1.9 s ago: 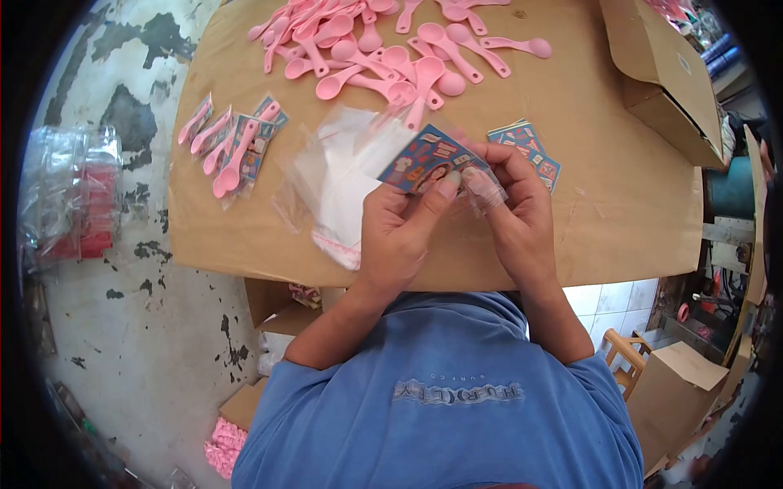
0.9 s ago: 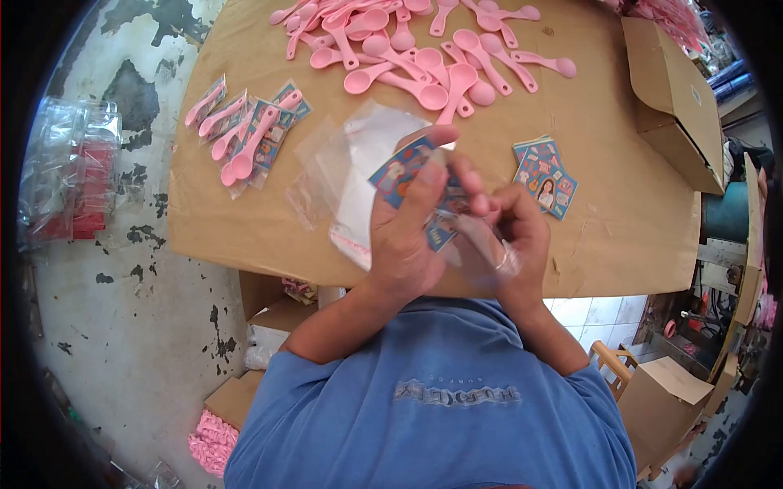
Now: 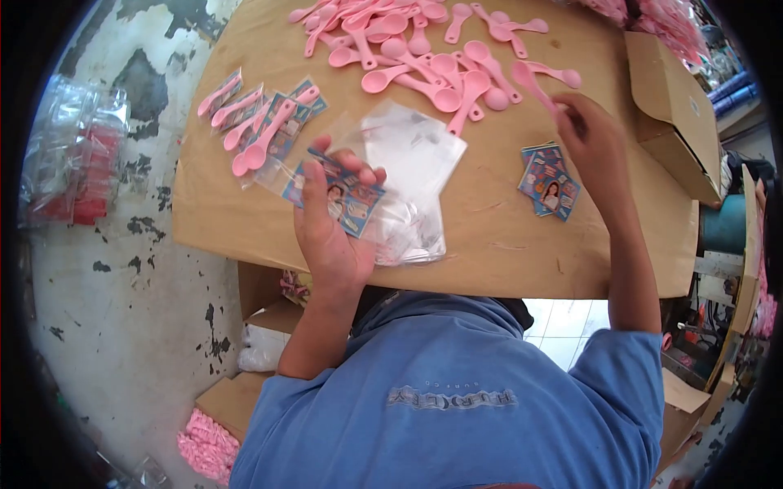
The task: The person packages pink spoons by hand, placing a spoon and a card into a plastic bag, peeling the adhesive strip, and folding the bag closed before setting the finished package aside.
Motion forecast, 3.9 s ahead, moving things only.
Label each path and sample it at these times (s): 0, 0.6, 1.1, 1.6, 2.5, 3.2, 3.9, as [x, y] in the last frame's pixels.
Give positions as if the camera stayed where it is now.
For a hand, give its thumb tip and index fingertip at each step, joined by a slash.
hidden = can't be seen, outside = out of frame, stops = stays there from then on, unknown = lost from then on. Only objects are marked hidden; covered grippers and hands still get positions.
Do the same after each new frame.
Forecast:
blue printed card: [335, 193] [378, 180] [432, 189] [445, 201] [472, 235] [491, 259] [472, 228]
clear plastic bag: [336, 196] [386, 193] [435, 198] [450, 222] [479, 219] [502, 243] [470, 230]
pink plastic spoon: [536, 88] [435, 217] [441, 178] [450, 186] [463, 275] [466, 269] [469, 264]
left hand: [304, 168]/[325, 139] [366, 166]/[401, 134] [461, 167]/[488, 147] [459, 166]/[503, 157] [520, 221]/[514, 164] [515, 255]/[526, 195] [509, 218]/[511, 191]
right hand: [563, 114]/[559, 100] [491, 259]/[485, 233] [502, 237]/[525, 207] [523, 237]/[513, 220] [551, 205]/[578, 177] [579, 193]/[589, 184] [536, 213]/[533, 199]

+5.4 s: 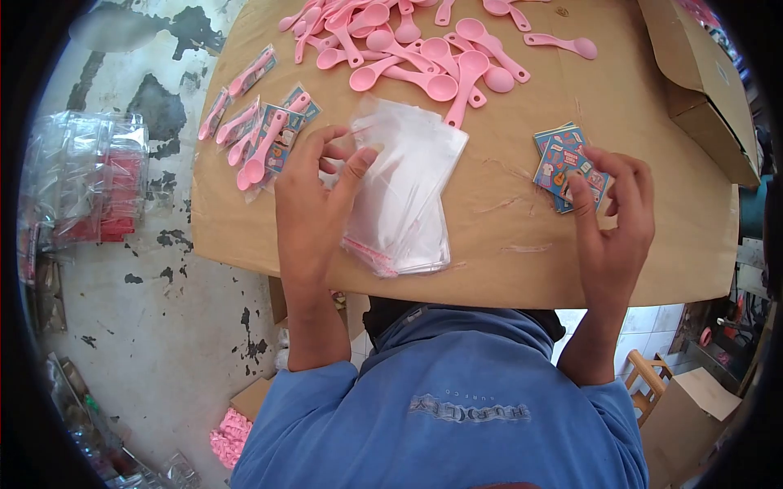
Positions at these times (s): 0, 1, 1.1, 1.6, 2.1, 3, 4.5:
clear plastic bag: [385, 171] [334, 146] [338, 138] [351, 150] [311, 142] [348, 151] [330, 139]
left hand: [370, 157]/[337, 129] [325, 151]/[303, 153] [338, 147]/[315, 140] [324, 126]/[326, 118] [261, 144]/[277, 142] [310, 119]/[324, 119] [294, 130]/[302, 111]
right hand: [577, 178]/[592, 157] [580, 179]/[596, 181] stops

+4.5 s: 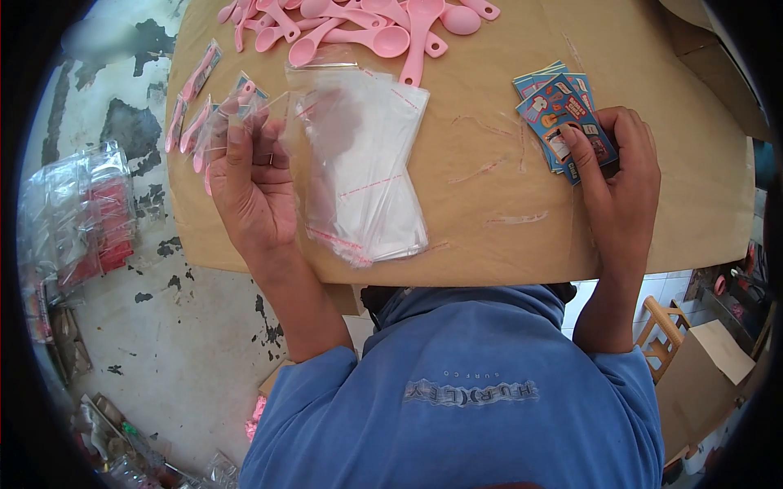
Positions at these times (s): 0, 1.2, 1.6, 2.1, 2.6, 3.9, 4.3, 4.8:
blue printed card: hidden [565, 123] [599, 119] [511, 159] [499, 184] [520, 185] [538, 166] [534, 169]
clear plastic bag: [263, 134] [223, 159] [269, 117] [358, 73] [431, 113] [434, 143] [495, 131] [499, 122]
left hand: [223, 136]/[232, 110] [221, 162]/[215, 126] [245, 134]/[254, 95] [363, 106]/[361, 47] [412, 123]/[417, 58] [443, 136]/[460, 82] [463, 126]/[476, 68] [478, 143]/[495, 103]

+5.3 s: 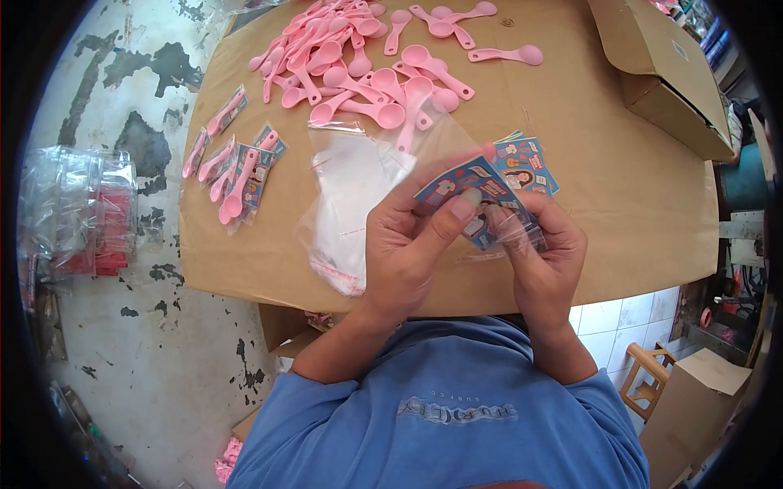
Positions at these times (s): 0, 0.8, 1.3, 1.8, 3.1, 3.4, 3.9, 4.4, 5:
blue printed card: [475, 202] [414, 196] [325, 189] [375, 202] [308, 212] [323, 216] [321, 203] [387, 207] [421, 210]
clear plastic bag: [465, 183] [438, 219] [352, 201] [395, 222] [332, 221] [349, 228] [337, 206] [396, 218] [434, 240]
pink plastic spoon: [508, 54] [508, 54] [508, 54] [475, 55] [602, 178] [630, 163] [422, 245] [364, 217] [401, 207]
left hand: [459, 201]/[462, 150] [430, 180]/[442, 133] [291, 155]/[313, 133] [337, 173]/[374, 155] [259, 202]/[283, 177] [263, 218]/[285, 188] [252, 225]/[278, 183] [319, 210]/[360, 174] [386, 188]/[433, 155]
right hand: [495, 219]/[495, 206] [456, 224]/[489, 225] [550, 239]/[560, 229] [493, 71]/[476, 53] [630, 192]/[631, 185] [631, 201]/[632, 189] [461, 274]/[454, 252] [430, 256]/[442, 219] [461, 254]/[427, 238]

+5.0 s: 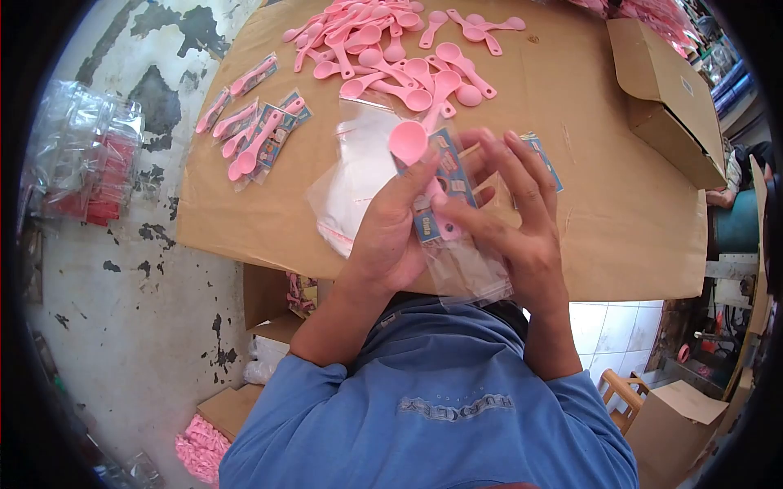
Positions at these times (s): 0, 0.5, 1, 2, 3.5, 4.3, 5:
blue printed card: [438, 186] [458, 225] [457, 240] [468, 221] [275, 95] stops
clear plastic bag: [448, 214] [459, 207] [468, 206] [469, 212] [269, 96] stops
pink plastic spoon: [425, 175] [463, 188] [477, 216] [467, 189] [268, 95] stops
blue printed card: [538, 159] [538, 159] [538, 159] [538, 159] [538, 159] [555, 151] [586, 150]
clear plastic bag: hidden hidden hidden hidden [368, 165] [304, 155] [279, 143]
left hand: [423, 146]/[464, 129] [469, 196]/[476, 160] [479, 230]/[473, 156] [456, 195]/[465, 176] [349, 161]/[329, 150] [308, 152]/[314, 153] [266, 145]/[271, 131]
right hand: [479, 219]/[454, 195] [482, 210]/[502, 157] [503, 174]/[507, 152] [502, 194]/[497, 181] [552, 176]/[569, 170] [577, 163]/[576, 169] [603, 175]/[600, 169]

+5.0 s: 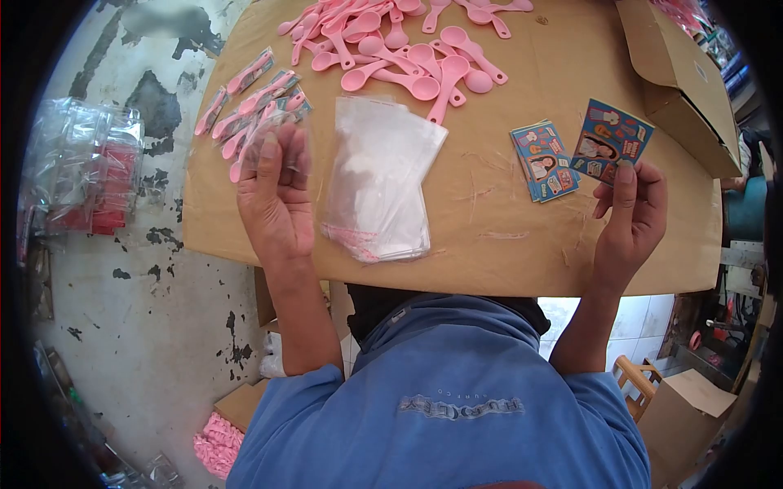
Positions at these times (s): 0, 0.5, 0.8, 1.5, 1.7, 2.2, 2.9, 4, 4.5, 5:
blue printed card: [609, 143] [492, 176] [501, 171] [479, 162] [484, 169] [448, 190] [403, 172] [339, 212] [396, 198] [399, 206]
clear plastic bag: [276, 144] [407, 134] [424, 148] [478, 156] [479, 163] [470, 202] [454, 209] [373, 229] [418, 225] [415, 227]
pink plastic spoon: [472, 11] [472, 11] [472, 11] [472, 11] [472, 11] [472, 11] [472, 11] [479, 36] [506, 75] [506, 75]
pink plastic spoon: [513, 6] [513, 6] [513, 6] [513, 6] [513, 6] [513, 6] [513, 6] [523, 14] [545, 68] hidden
left hand: [263, 147]/[268, 132] [399, 133]/[410, 113] [413, 140]/[421, 121] [466, 162]/[466, 137] [471, 174]/[470, 144] [431, 151]/[414, 82] [429, 160]/[453, 117] [373, 209]/[398, 188] [431, 215]/[450, 198] [435, 219]/[449, 202]
right hand: [626, 170]/[622, 162] [526, 186]/[524, 175] [535, 181]/[532, 172] [525, 189]/[528, 176] [519, 181]/[523, 164] [482, 200]/[494, 198] [471, 203]/[509, 196] [483, 38]/[472, 20] [475, 16]/[463, 6] [443, 97]/[418, 51]

